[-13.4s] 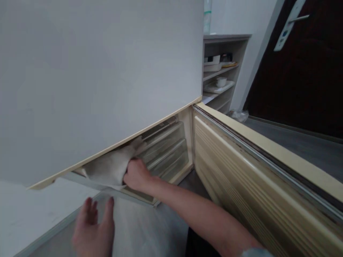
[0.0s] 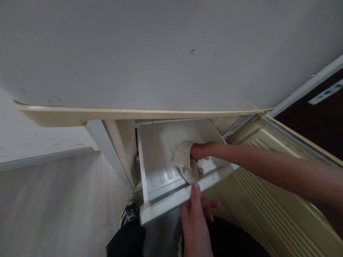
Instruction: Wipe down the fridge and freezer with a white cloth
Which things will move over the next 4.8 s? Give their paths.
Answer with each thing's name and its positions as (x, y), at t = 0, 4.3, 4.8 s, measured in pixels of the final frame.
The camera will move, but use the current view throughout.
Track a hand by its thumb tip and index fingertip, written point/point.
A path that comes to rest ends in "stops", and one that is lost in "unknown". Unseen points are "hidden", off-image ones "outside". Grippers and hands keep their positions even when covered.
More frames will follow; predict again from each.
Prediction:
white cloth: (186, 161) hidden (170, 163)
left hand: (193, 181)/(205, 188) (195, 182)/(204, 191) (197, 183)/(207, 196)

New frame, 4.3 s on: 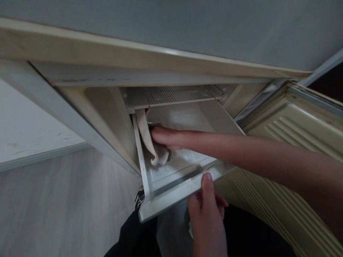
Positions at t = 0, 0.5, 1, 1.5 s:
white cloth: hidden (175, 152) (192, 105) hidden
left hand: (204, 171)/(215, 180) (206, 173)/(218, 186) (205, 171)/(222, 191) (207, 171)/(218, 185)

